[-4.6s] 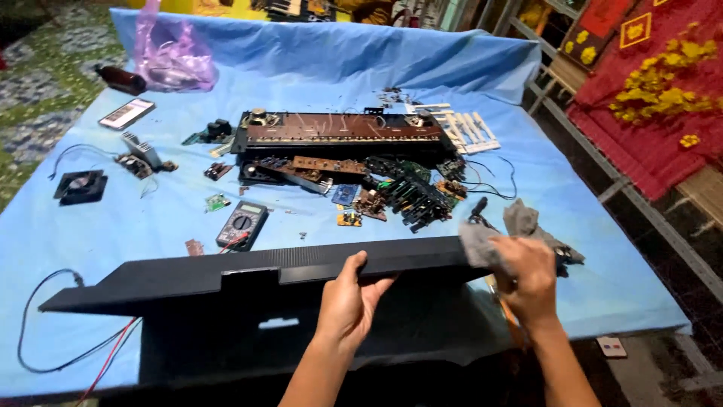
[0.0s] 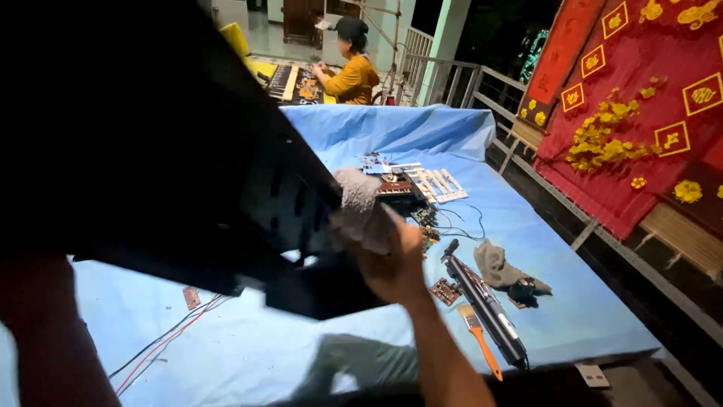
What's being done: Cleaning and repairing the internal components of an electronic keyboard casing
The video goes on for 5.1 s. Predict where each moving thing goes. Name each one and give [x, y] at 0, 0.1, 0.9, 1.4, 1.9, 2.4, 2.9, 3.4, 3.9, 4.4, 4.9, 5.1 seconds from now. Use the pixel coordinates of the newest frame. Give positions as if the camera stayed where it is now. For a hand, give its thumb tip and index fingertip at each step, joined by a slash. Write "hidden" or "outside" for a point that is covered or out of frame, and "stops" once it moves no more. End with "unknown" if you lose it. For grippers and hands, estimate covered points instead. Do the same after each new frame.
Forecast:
black plastic keyboard casing: hidden hidden [349, 314] [354, 340] [348, 332] [360, 327] [344, 331] [278, 366] [291, 364] [308, 345] [291, 325] [301, 331]
gray wiping cloth: [361, 211] [375, 202] [364, 288] [166, 368] [392, 285] [221, 320] [308, 288] [239, 318] [388, 254] [365, 260] [320, 276] [398, 237]
right hand: [345, 237]/[358, 231] [371, 227]/[377, 216] [379, 308]/[364, 269] [174, 360]/[158, 344] [396, 282]/[389, 270] [216, 342]/[213, 316] [310, 295]/[302, 286] [243, 314]/[236, 309] [391, 268]/[386, 249] [365, 278]/[361, 256] [325, 279]/[323, 264] [397, 253]/[396, 236]

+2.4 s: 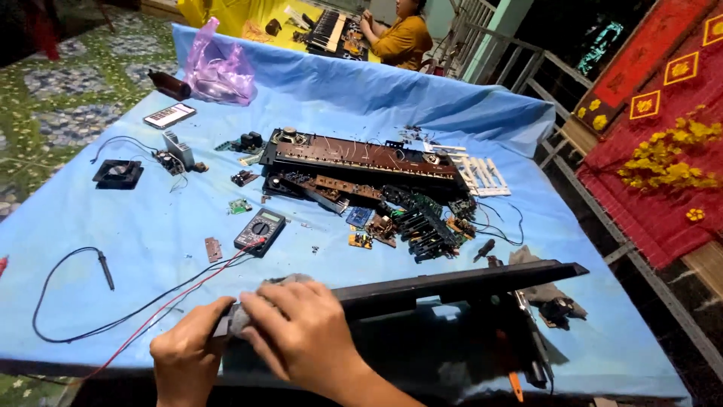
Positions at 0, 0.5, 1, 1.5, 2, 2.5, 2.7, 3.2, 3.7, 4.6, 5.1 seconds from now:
black plastic keyboard casing: [395, 326] [372, 322] [296, 340] [310, 342] [334, 330] [321, 308] [332, 317] [325, 319] [313, 315] [296, 307] [303, 312]
gray wiping cloth: [260, 303] [361, 285] [281, 306] [441, 253] [417, 256] [367, 267] [455, 236] [407, 253] [354, 271] [362, 298] [450, 238]
left hand: [241, 325]/[231, 299] [212, 326]/[207, 300] [111, 384]/[111, 339] [118, 370]/[113, 347] [190, 335]/[184, 297] [263, 284]/[248, 298] [248, 295]/[253, 300] [247, 284]/[253, 302] [268, 284]/[251, 301] [253, 276]/[255, 287] [245, 281]/[255, 293]
right hand: [252, 327]/[252, 297] [362, 293]/[355, 281] [286, 302]/[280, 294] [442, 270]/[441, 248] [413, 277]/[414, 251] [371, 270]/[372, 254] [451, 254]/[453, 235] [397, 271]/[405, 245] [360, 278]/[353, 257] [404, 326]/[398, 305] [467, 234]/[462, 225]

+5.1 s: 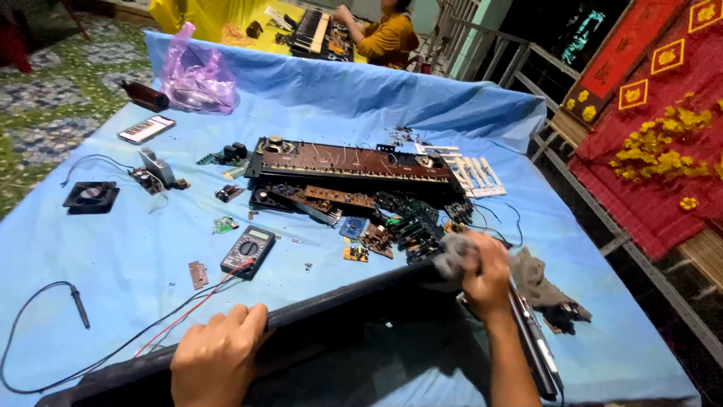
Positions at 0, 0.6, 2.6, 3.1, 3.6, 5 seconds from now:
black plastic keyboard casing: [299, 350] [298, 346] [328, 347] [347, 339] [333, 348] [320, 371]
gray wiping cloth: [454, 256] [562, 248] hidden hidden hidden [365, 315]
left hand: [233, 320]/[245, 333] [238, 323]/[247, 339] [228, 338]/[254, 350] [251, 344]/[262, 353] [244, 336]/[263, 350] [257, 344]/[265, 359]
right hand: [473, 251]/[467, 240] [600, 235]/[600, 228] unknown

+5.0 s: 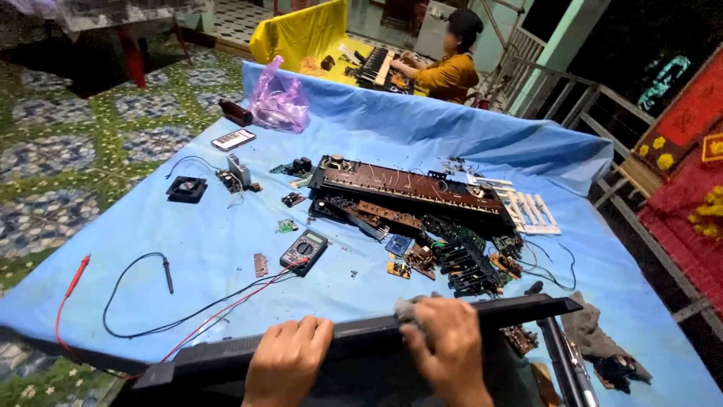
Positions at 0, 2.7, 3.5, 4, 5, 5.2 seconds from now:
black plastic keyboard casing: [361, 360] [404, 322] [371, 301] [387, 371] [342, 367] [347, 382]
gray wiping cloth: [409, 313] [557, 317] stops
left hand: [311, 324]/[316, 339] [231, 362]/[209, 345] unknown
right hand: [406, 329]/[410, 311] [416, 343]/[413, 318] [433, 258]/[439, 270] [374, 314]/[396, 318] [331, 372]/[314, 374] [331, 332]/[312, 324]

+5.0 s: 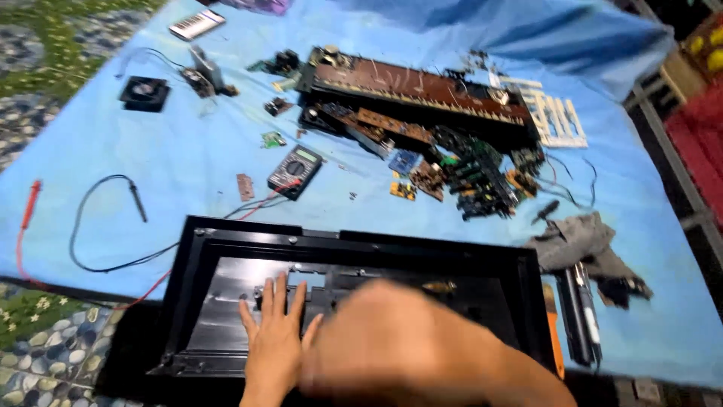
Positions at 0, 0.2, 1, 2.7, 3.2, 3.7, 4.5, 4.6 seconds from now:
black plastic keyboard casing: [345, 300] [350, 315] [347, 314] hidden hidden [347, 299] [346, 312] [345, 314]
gray wiping cloth: [571, 241] [571, 241] [571, 241] [571, 241] [571, 241] [574, 246] [570, 225] [570, 225]
orange-handled paintbrush: [552, 326] [552, 326] [552, 326] [644, 311] [611, 326] stops
soldering iron: [587, 311] [587, 311] [587, 311] [587, 311] [605, 317] [597, 312] [586, 305] [586, 305]
right hand: [330, 397]/[307, 385] [326, 382]/[295, 356] [548, 304]/[557, 282] [626, 323]/[636, 319] [602, 326]/[616, 320] [575, 262]/[579, 249] [525, 278]/[534, 260] [532, 277]/[535, 261]

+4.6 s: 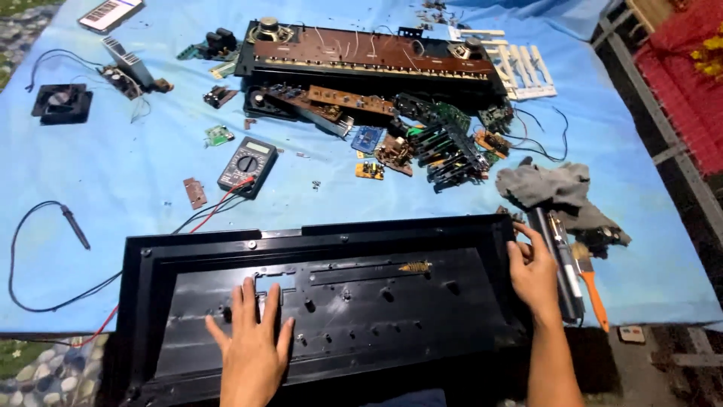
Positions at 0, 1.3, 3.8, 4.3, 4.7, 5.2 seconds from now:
black plastic keyboard casing: [325, 311] [306, 309] hidden hidden hidden [304, 298]
gray wiping cloth: [542, 185] [542, 185] [614, 140] [539, 153] stops
long black plastic cover: [558, 269] [558, 269] [558, 269] [541, 210] [549, 204] [390, 256]
left hand: [291, 323]/[277, 287] [177, 317]/[171, 291] unknown
right hand: [512, 244]/[513, 226] [497, 232]/[505, 215] [657, 143]/[671, 139] [536, 224]/[555, 217] [546, 216]/[559, 196] [379, 268]/[371, 244]

